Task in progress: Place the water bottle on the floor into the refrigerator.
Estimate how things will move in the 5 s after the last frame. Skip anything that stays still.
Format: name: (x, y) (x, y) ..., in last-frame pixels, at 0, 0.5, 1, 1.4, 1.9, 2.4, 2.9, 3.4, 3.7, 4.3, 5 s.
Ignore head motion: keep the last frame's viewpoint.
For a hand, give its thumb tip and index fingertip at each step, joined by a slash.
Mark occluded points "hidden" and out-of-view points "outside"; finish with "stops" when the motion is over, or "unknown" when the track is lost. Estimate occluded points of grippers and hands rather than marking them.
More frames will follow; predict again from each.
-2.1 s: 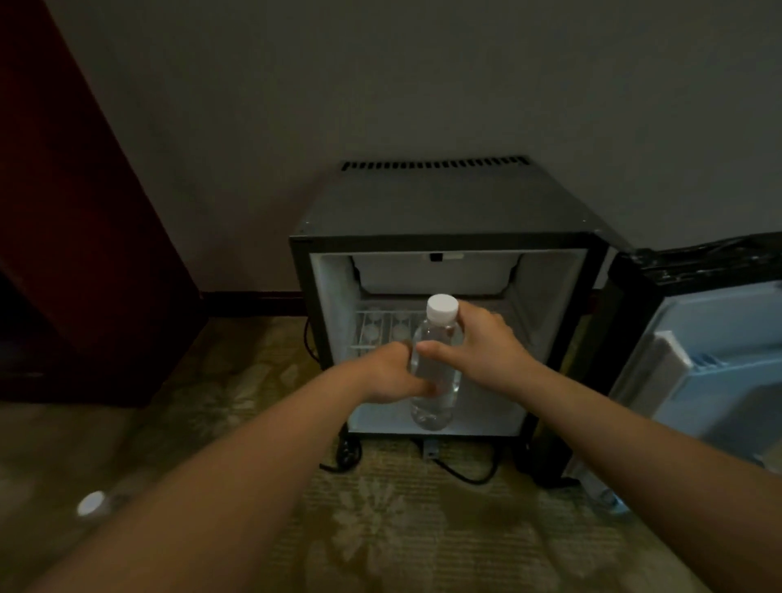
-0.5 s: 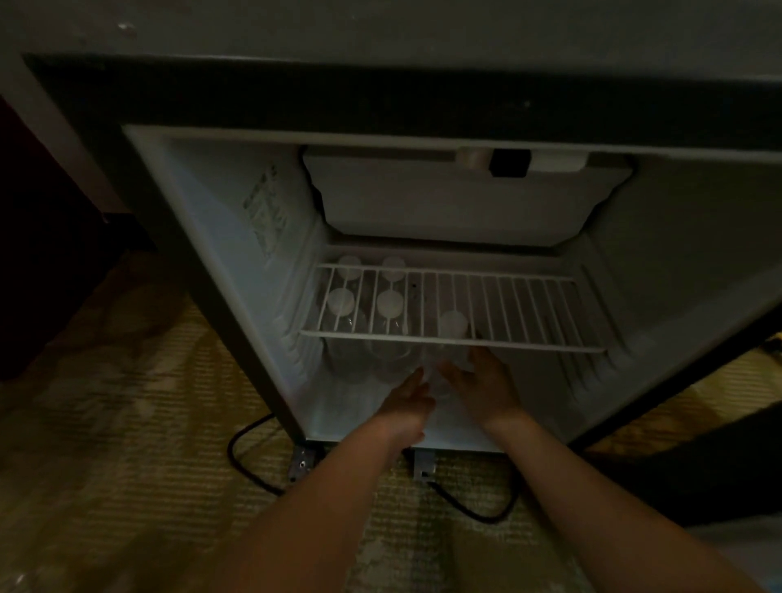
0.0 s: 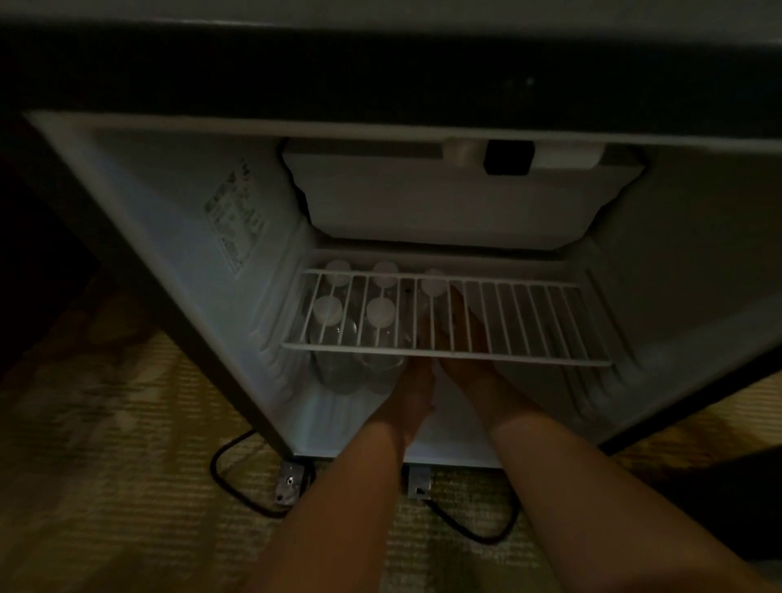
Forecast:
clear water bottle with white cap: (436, 345) (428, 319) stops

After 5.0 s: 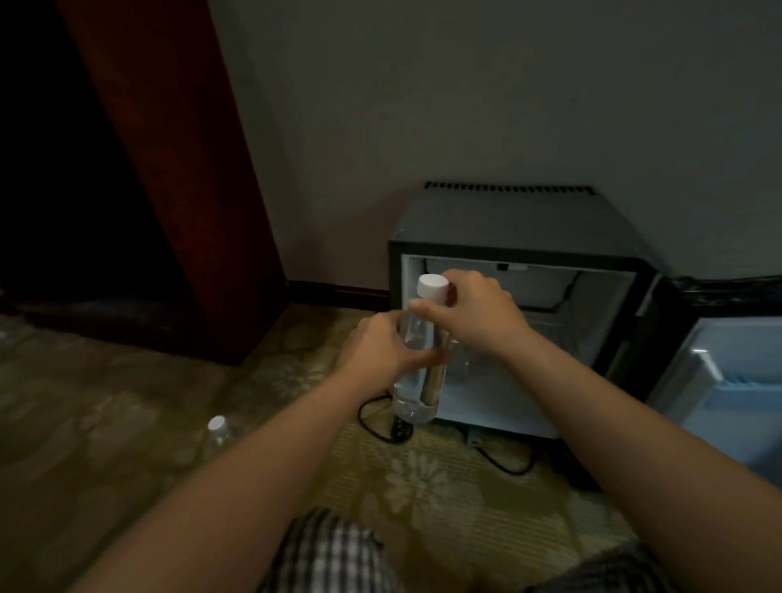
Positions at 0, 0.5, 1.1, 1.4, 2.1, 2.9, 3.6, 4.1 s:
clear water bottle with white cap: (423, 350) (476, 353) (481, 386) (485, 387) (484, 359) (484, 352) stops
left hand: (452, 351)/(421, 325) (499, 351)/(475, 339) (471, 377)/(475, 377) (469, 381)/(474, 387) (476, 370)/(472, 365) (474, 371)/(468, 379) (312, 383)/(309, 384) (125, 543)/(131, 529)
right hand: (404, 298)/(428, 296) (463, 315)/(476, 315) (474, 364)/(482, 367) (478, 368)/(485, 363) (479, 355)/(490, 340) (481, 367)/(485, 377) (334, 375)/(338, 374) (137, 514)/(154, 501)

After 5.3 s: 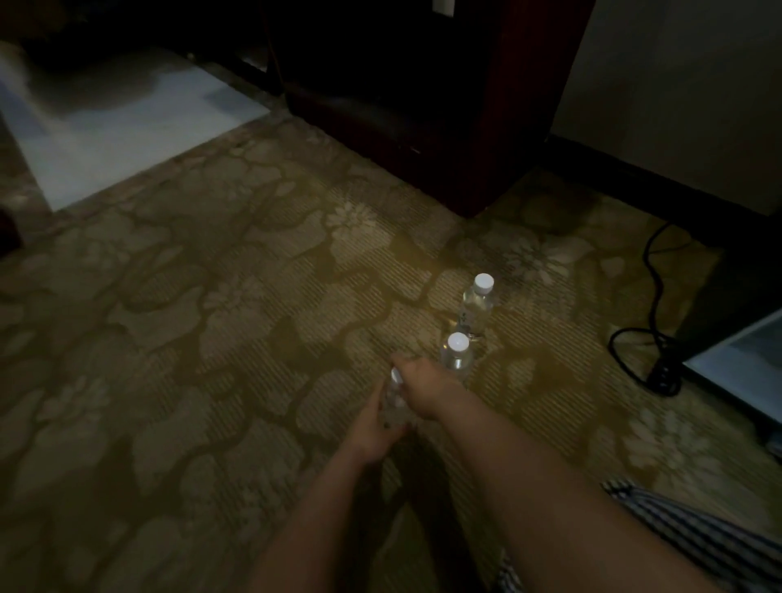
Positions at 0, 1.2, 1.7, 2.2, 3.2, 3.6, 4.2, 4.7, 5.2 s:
clear water bottle with white cap: (395, 397) outside outside outside outside outside outside stops
left hand: (416, 428)/(390, 380) outside outside outside outside outside outside outside outside
right hand: (397, 384)/(394, 362) outside outside outside outside outside outside outside outside

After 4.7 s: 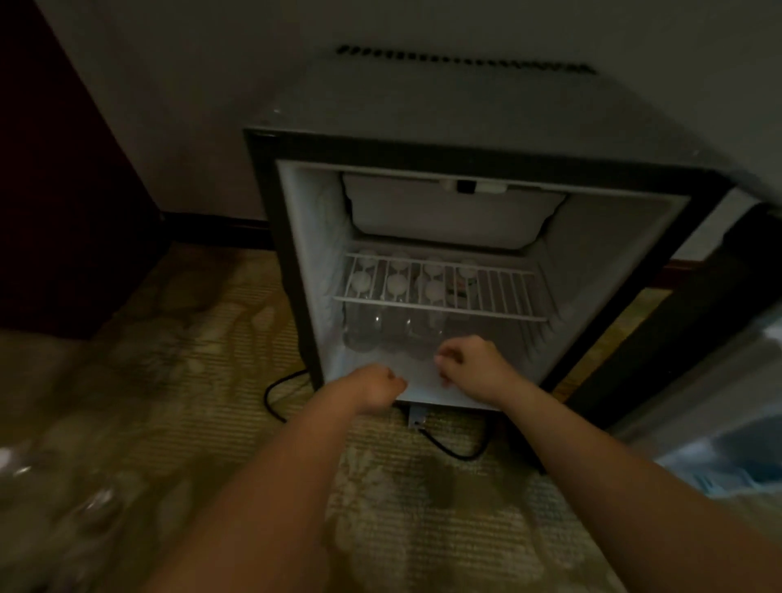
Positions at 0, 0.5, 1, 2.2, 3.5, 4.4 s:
clear water bottle with white cap: outside outside outside outside outside (464, 379)
left hand: (406, 377)/(394, 387) (191, 346)/(203, 362) outside outside outside (456, 390)/(450, 364)
right hand: (434, 355)/(435, 369) (265, 380)/(279, 367) outside outside outside (455, 345)/(471, 339)

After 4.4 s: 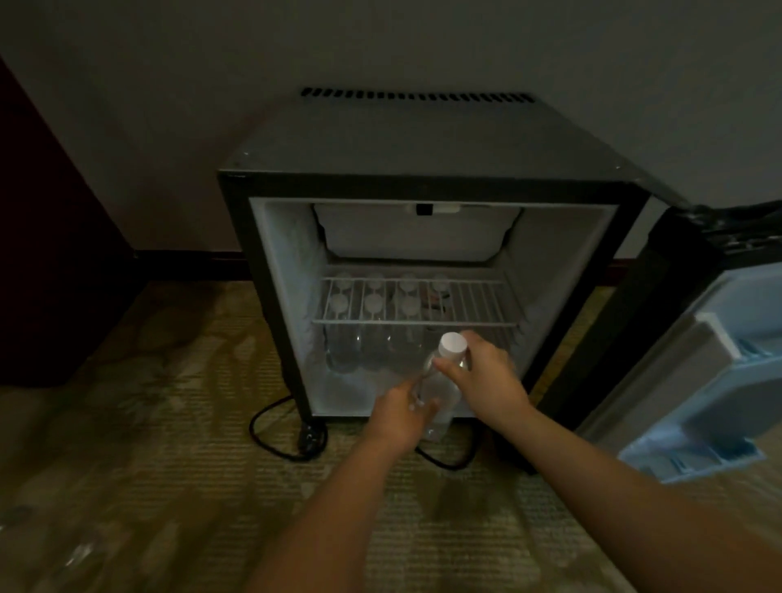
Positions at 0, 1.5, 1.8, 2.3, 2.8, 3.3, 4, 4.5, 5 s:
clear water bottle with white cap: (441, 386) (440, 327) stops
clear water bottle with white cap: outside outside outside outside outside outside outside (29, 535) (64, 453)
left hand: (437, 398)/(430, 375) (427, 348)/(432, 355) (418, 377)/(414, 388) (311, 389)/(297, 393) outside outside (21, 571)/(4, 536) (56, 542)/(50, 507) (121, 454)/(100, 394)
right hand: (431, 356)/(446, 349) (427, 339)/(454, 312) (430, 361)/(436, 359) (345, 363)/(351, 362) outside outside outside outside/(24, 475) outside/(48, 371)

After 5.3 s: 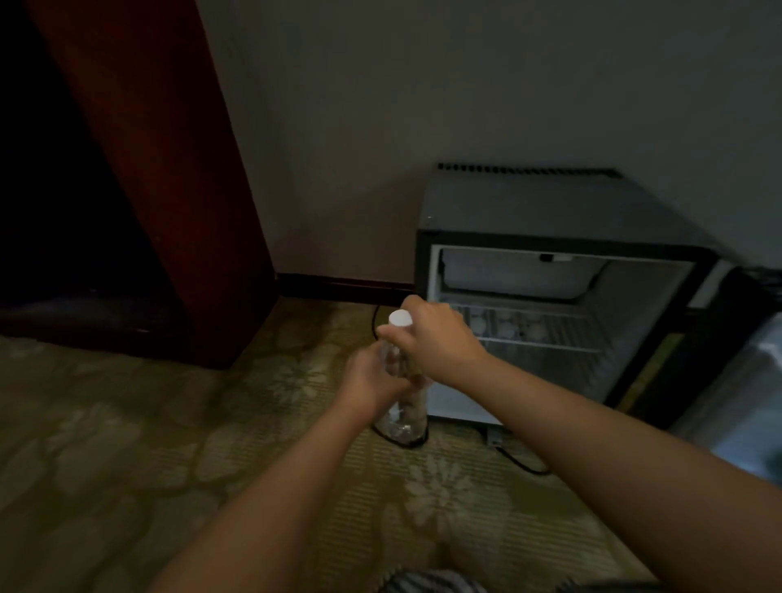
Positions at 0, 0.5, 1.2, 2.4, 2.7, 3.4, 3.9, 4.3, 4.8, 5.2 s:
clear water bottle with white cap: (406, 378) (552, 365) (619, 369) (565, 376) (563, 368) (558, 341) (573, 337) (573, 337) hidden hidden
left hand: (424, 381)/(406, 357) (574, 365)/(549, 342) (626, 377)/(605, 371) (544, 374)/(561, 381) (544, 368)/(550, 374) (546, 358)/(547, 364) (554, 382)/(545, 395) (648, 377)/(617, 379) outside outside
right hand: (375, 321)/(398, 315) (542, 323)/(540, 310) (608, 325)/(613, 320) (557, 368)/(566, 362) (561, 372)/(569, 372) (550, 349)/(551, 352) (559, 386)/(554, 389) (641, 388)/(641, 392) outside outside

